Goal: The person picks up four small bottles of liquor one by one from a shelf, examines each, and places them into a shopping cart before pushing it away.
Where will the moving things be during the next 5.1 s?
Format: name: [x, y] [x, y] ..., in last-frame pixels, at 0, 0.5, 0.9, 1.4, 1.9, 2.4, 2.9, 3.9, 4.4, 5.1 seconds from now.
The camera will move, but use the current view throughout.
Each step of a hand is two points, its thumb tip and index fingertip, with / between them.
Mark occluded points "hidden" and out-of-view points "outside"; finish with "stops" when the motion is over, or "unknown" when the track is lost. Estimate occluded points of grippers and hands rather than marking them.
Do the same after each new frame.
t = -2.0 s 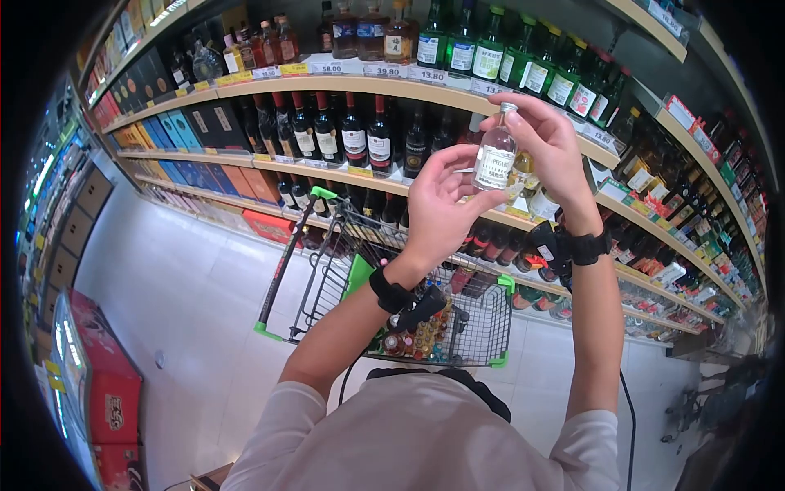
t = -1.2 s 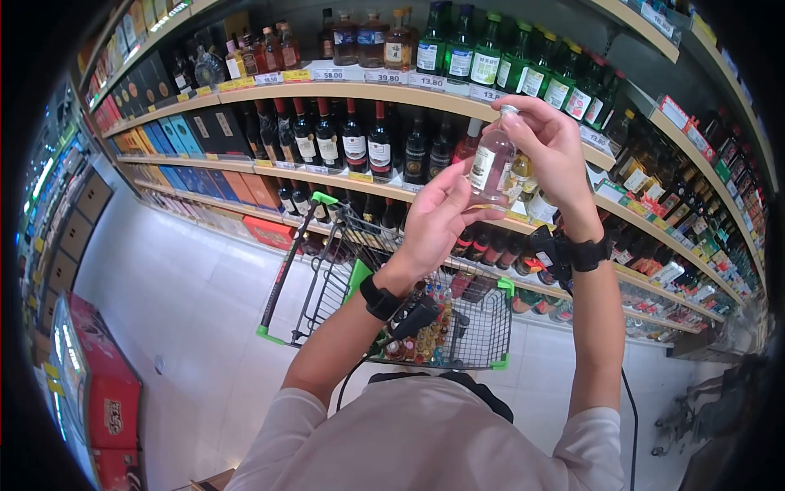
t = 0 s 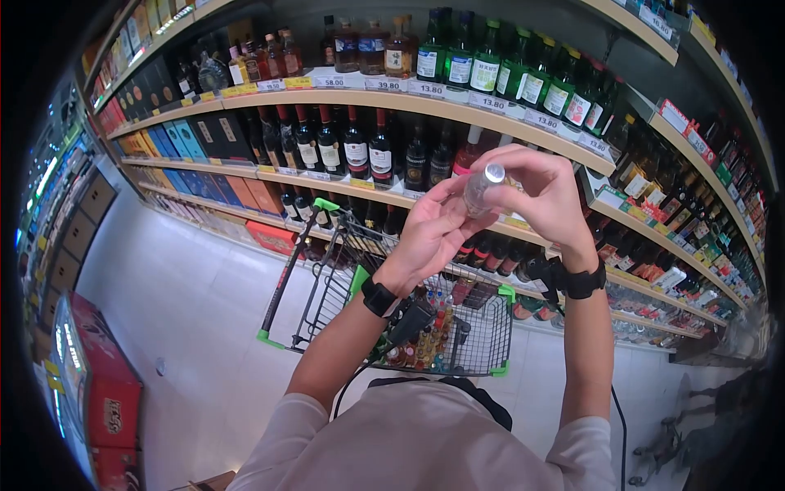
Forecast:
small clear liquor bottle with white label: [483, 191] [485, 191] [478, 191] [498, 201] [487, 227] [401, 253] [301, 245] [254, 232] [219, 221] [191, 140]
left hand: [462, 199]/[474, 175] [452, 199]/[488, 202] [445, 199]/[473, 198] [469, 211]/[494, 207] [462, 242]/[483, 232] [381, 271]/[405, 261] [283, 257]/[304, 252] [241, 246]/[260, 238] [211, 232]/[222, 227] [182, 180]/[185, 175]
right hand: [491, 190]/[485, 168] [490, 152]/[480, 142] [485, 155]/[481, 145] [511, 173]/[500, 161] [497, 199]/[488, 201] [405, 226]/[400, 234] [304, 217]/[303, 224] [248, 208]/[252, 215] [213, 204]/[219, 207] [193, 122]/[196, 125]

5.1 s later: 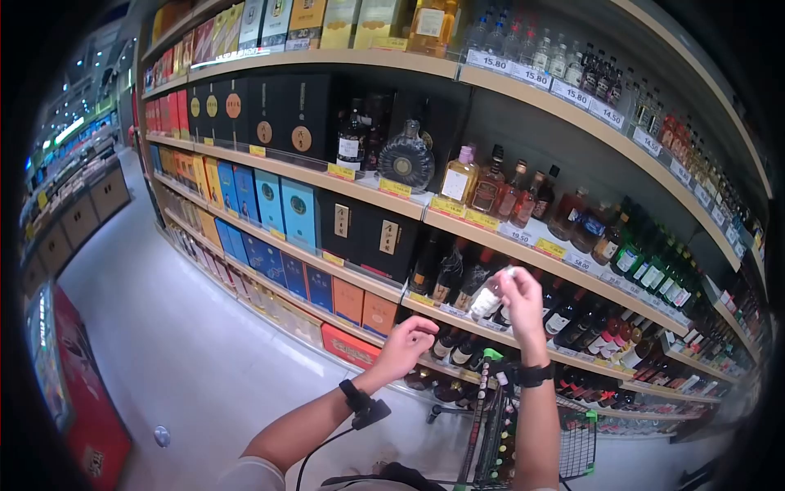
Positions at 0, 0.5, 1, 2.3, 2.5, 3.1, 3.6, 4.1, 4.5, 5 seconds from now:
small clear liquor bottle with white label: [488, 297] [571, 172] [570, 54] [552, 61] [552, 61] [551, 62] [551, 62] [537, 61] hidden hidden
left hand: [433, 338]/[436, 330] [483, 173]/[489, 154] [504, 104]/[497, 71] unknown
right hand: [503, 276]/[496, 278] [586, 152]/[581, 154] [582, 39]/[584, 42] [538, 56]/[550, 70] [540, 53]/[549, 65] [538, 66]/[546, 65] [543, 64]/[548, 63] [556, 65]/[559, 61] [547, 211]/[547, 209] [484, 340]/[485, 340]

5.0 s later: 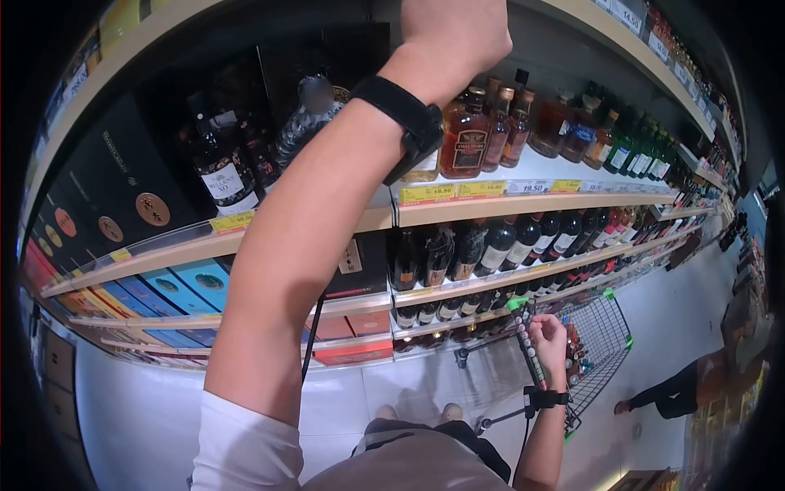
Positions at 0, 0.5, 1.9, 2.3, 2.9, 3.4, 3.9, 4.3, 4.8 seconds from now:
left hand: outside [498, 45]/outside [520, 380]/[518, 376] [546, 384]/[548, 377] [581, 400]/[583, 395] [624, 415]/[624, 409] [612, 396]/[612, 389] [598, 398]/[587, 389] [576, 421]/[571, 415]
right hand: [534, 323]/[533, 321] [574, 332]/[574, 326] [584, 379]/[583, 377] [589, 404]/[589, 403] [607, 410]/[606, 409] [638, 417]/[635, 415] [640, 400]/[638, 399] [636, 379]/[635, 375] [622, 363]/[620, 357]

